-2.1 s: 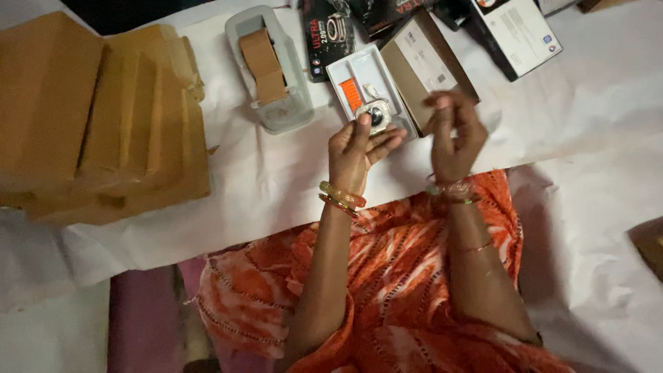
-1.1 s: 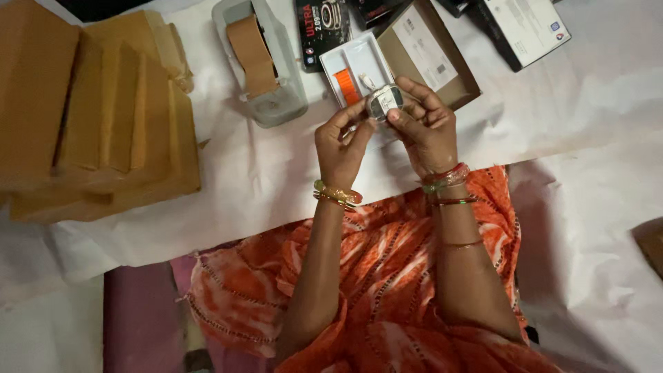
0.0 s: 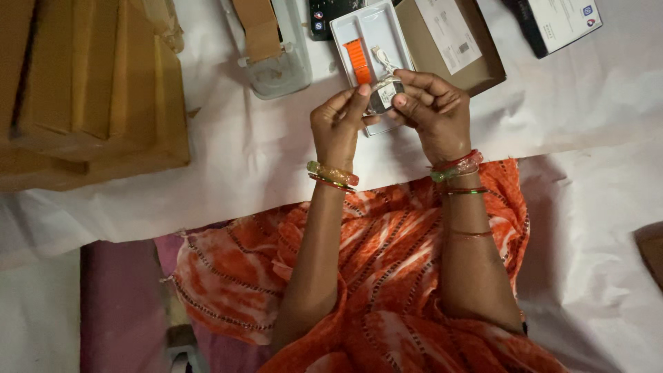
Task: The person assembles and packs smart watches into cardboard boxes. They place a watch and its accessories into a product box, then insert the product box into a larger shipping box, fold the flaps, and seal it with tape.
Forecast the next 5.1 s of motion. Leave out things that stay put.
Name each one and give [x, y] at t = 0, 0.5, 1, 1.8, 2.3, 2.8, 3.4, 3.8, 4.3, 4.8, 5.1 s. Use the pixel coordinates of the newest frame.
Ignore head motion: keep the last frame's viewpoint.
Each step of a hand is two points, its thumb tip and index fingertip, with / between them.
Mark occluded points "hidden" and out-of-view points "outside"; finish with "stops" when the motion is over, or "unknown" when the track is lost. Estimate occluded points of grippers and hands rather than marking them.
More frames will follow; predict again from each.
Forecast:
silver smart watch body: [385, 95] [384, 99] [384, 96] [372, 103] [374, 103] [377, 95] [380, 93] [380, 94] [376, 93] stops
left hand: [365, 89]/[368, 87] [363, 89]/[359, 92] [364, 92]/[368, 96] [348, 93]/[346, 96] [353, 92]/[358, 91] [361, 99]/[356, 84] [361, 98]/[360, 88] [360, 99]/[359, 89] [358, 98]/[354, 87] [358, 98]/[351, 100] [363, 100]/[356, 103]
right hand: [400, 96]/[400, 73] [397, 98]/[397, 79] [397, 93]/[391, 74] [380, 112]/[381, 80] [382, 108]/[382, 83] [389, 99]/[387, 72] [391, 99]/[384, 67] [388, 99]/[385, 71] [384, 101]/[386, 76] stops

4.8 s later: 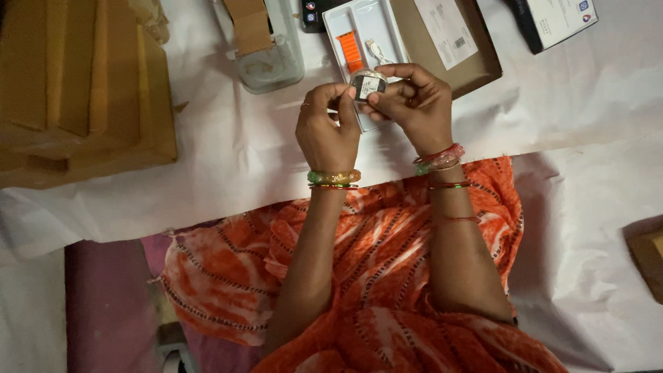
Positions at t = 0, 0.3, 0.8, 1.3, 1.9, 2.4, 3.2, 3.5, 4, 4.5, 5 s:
silver smart watch body: [368, 86] [367, 87] [386, 95] [392, 105] [375, 87] [371, 93] [385, 75] [433, 81] [439, 86] [421, 82] [421, 69]
left hand: [350, 90]/[343, 92] [356, 92]/[348, 95] [372, 102]/[374, 91] [385, 109]/[382, 103] [363, 102]/[355, 88] [353, 101]/[346, 90] [326, 85]/[325, 77] [326, 86]/[325, 84] stops
right hand: [374, 95]/[378, 69] [374, 95]/[378, 69] [399, 80]/[381, 75] [398, 80]/[382, 86] [377, 106]/[378, 63] [373, 110]/[373, 67] [391, 89]/[388, 50] [491, 44]/[428, 37] [501, 42]/[416, 30] [457, 42]/[414, 41] [413, 69]/[435, 37]

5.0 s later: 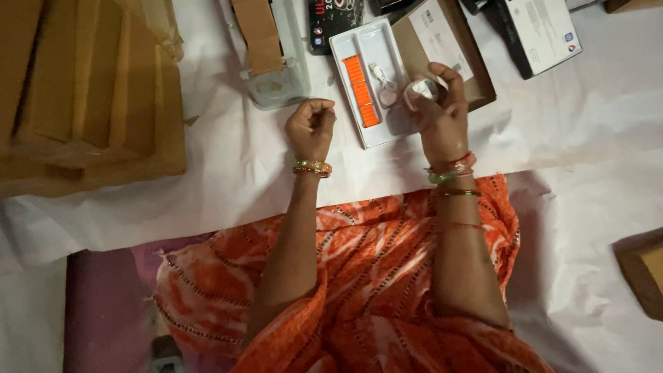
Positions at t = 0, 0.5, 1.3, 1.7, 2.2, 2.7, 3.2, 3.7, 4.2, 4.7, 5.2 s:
silver smart watch body: [421, 93] [423, 93] [428, 92] [431, 97] [429, 100] hidden hidden hidden hidden hidden [428, 82]
white charging cable: [383, 86] [383, 86] [406, 54] [415, 41] [416, 46] [347, 92] [339, 93] [338, 96] [344, 98] [407, 41] [382, 54]
left hand: [330, 109]/[331, 104] [326, 107]/[327, 103] [329, 109]/[330, 103] [330, 111]/[331, 105] [331, 113]/[332, 105] [347, 112]/[345, 112] [343, 109]/[344, 106] [336, 103]/[337, 106] [321, 99]/[331, 111] [331, 100]/[332, 104] [332, 104]/[332, 103]
right hand: [414, 93]/[433, 66] [400, 85]/[406, 74] [419, 61]/[408, 64] [421, 63]/[413, 65] [411, 72]/[409, 73] [361, 100]/[358, 97] [359, 112]/[361, 105] [351, 120]/[358, 111] [356, 122]/[363, 115] [402, 76]/[417, 75] [442, 59]/[427, 61]

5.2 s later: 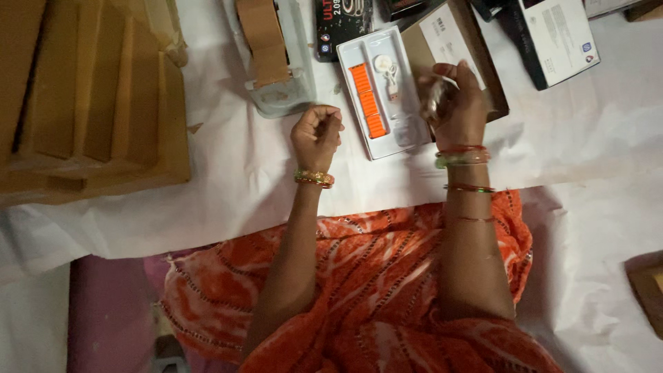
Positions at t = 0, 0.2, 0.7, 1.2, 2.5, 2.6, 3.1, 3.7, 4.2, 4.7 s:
silver smart watch body: [438, 96] [427, 80] [419, 79] [422, 76] [406, 133] [399, 134] stops
black Ultra watch box lid with brown interior: [454, 61] [454, 61] [454, 61] [454, 61] [454, 61] [454, 61] [443, 66] [429, 64] [368, 90] [358, 92]
white watch box tray with orange strap: [383, 92] [383, 92] [383, 92] [383, 92] [383, 92] [383, 92] [375, 95] [363, 95] hidden hidden
left hand: [338, 114]/[338, 113] [337, 117]/[337, 113] [338, 118]/[338, 114] [338, 118]/[338, 114] [367, 120]/[351, 117] [368, 119]/[350, 118] [353, 107]/[344, 116] [344, 111]/[339, 106] [340, 108]/[337, 97] [330, 109]/[341, 104]
right hand: [454, 69]/[438, 70] [440, 89]/[444, 58] [419, 95]/[432, 49] [422, 92]/[433, 50] [407, 128]/[407, 102] [412, 111]/[418, 92] [480, 81]/[482, 79] [446, 82]/[455, 90] [405, 106]/[404, 95] [354, 156]/[372, 81]

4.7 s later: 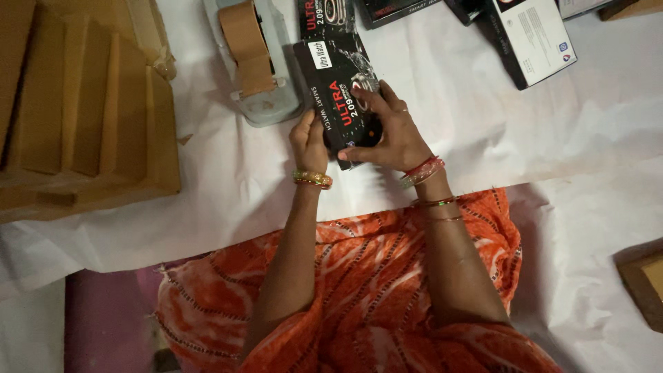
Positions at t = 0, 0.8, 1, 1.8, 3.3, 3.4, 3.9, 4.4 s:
silver smart watch body: [382, 136] [382, 136] [382, 136] [382, 136] [407, 85] [407, 85] [406, 103] [411, 85]
black Ultra watch box lid with brown interior: [343, 97] [348, 99] [341, 96] [420, 83] stops
left hand: [318, 115]/[328, 110] [312, 112]/[315, 100] [317, 112]/[312, 94] [334, 116]/[313, 94] stops
right hand: [342, 160]/[356, 86] [364, 118]/[380, 87] [334, 151]/[369, 78] [390, 129]/[386, 102] [411, 90]/[409, 72] [408, 93]/[410, 71] [402, 88]/[397, 81] [404, 98]/[401, 62]

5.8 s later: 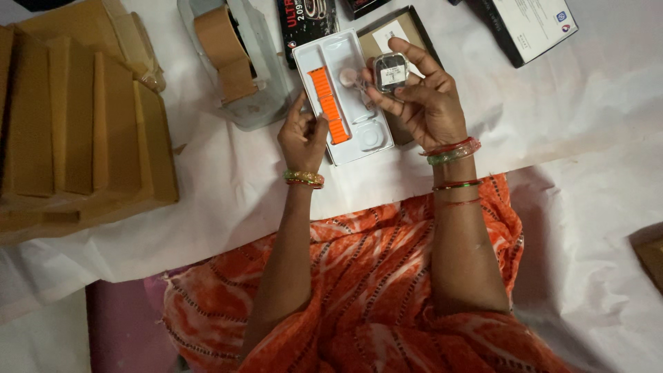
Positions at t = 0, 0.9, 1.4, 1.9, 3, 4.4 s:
silver smart watch body: [391, 73] hidden hidden [413, 107] [367, 133] [369, 133]
white charging cable: [355, 84] [355, 84] [359, 81] [388, 59] [353, 81] [353, 81]
right hand: [400, 89]/[392, 41] [365, 107]/[377, 95] [370, 95]/[374, 96] [398, 77]/[399, 87] [374, 129]/[374, 108] [388, 133]/[393, 126]

